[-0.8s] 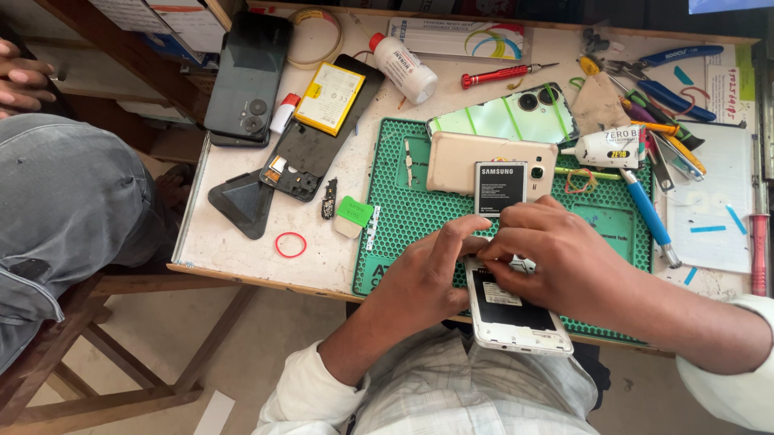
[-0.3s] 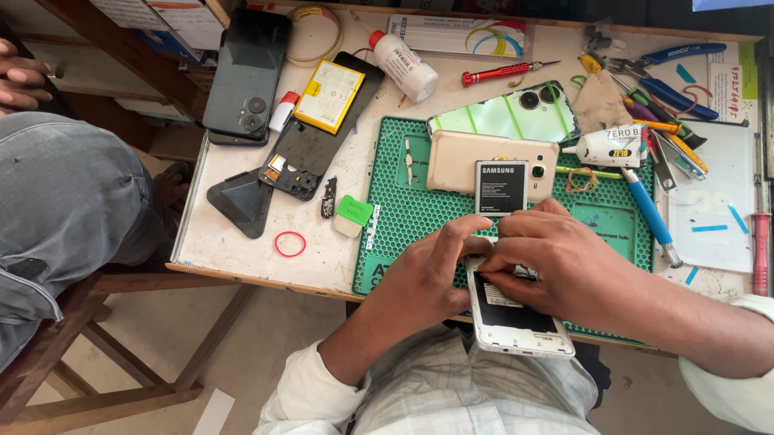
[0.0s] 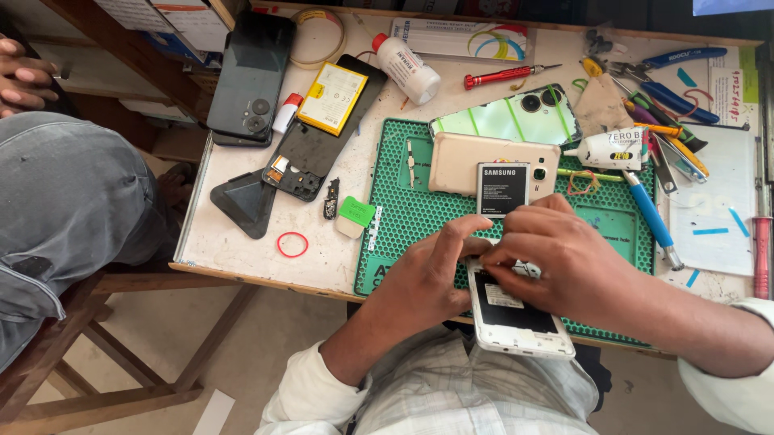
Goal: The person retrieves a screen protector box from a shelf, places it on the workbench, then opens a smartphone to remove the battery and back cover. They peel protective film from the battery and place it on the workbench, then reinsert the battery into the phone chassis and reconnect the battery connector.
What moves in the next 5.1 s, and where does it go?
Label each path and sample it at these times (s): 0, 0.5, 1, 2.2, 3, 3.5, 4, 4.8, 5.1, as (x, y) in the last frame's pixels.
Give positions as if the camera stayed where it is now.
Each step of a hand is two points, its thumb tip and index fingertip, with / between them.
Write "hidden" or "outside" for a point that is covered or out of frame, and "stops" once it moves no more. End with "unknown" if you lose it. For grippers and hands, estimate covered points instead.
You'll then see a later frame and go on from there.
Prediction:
white smartphone with open back: (518, 306) (517, 305) (516, 305) (513, 297) (512, 298) (508, 297) stops
left hand: (481, 286)/(483, 221) (484, 290)/(482, 221) (486, 290)/(483, 223) (502, 286)/(476, 211) (499, 289)/(477, 212) (494, 284)/(475, 211) stops
right hand: (494, 275)/(492, 262) (495, 285)/(491, 272) (496, 276)/(495, 264) (501, 274)/(493, 258) (498, 273)/(490, 261) (496, 272)/(486, 261) (494, 273)/(482, 261) (498, 263)/(489, 249) (492, 260)/(486, 247)

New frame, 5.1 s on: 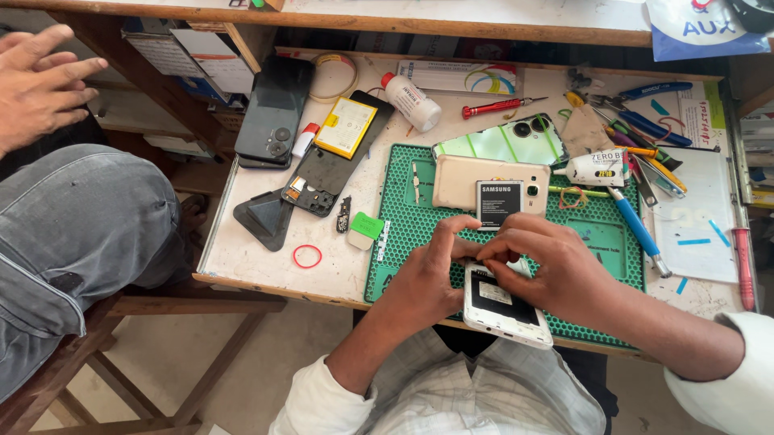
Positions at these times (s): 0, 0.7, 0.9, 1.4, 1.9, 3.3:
white smartphone with open back: (504, 303) (451, 213) (474, 194) (499, 209) (476, 182) (485, 204)
left hand: (491, 288)/(475, 223) (409, 187)/(493, 179) (455, 153)/(518, 169) (481, 153)/(540, 191) (446, 133)/(516, 155) (463, 155)/(522, 183)
right hand: (492, 269)/(486, 257) (522, 213)/(520, 198) (538, 201)/(541, 180) (534, 195)/(536, 184) (526, 199)/(527, 187) (533, 200)/(525, 187)

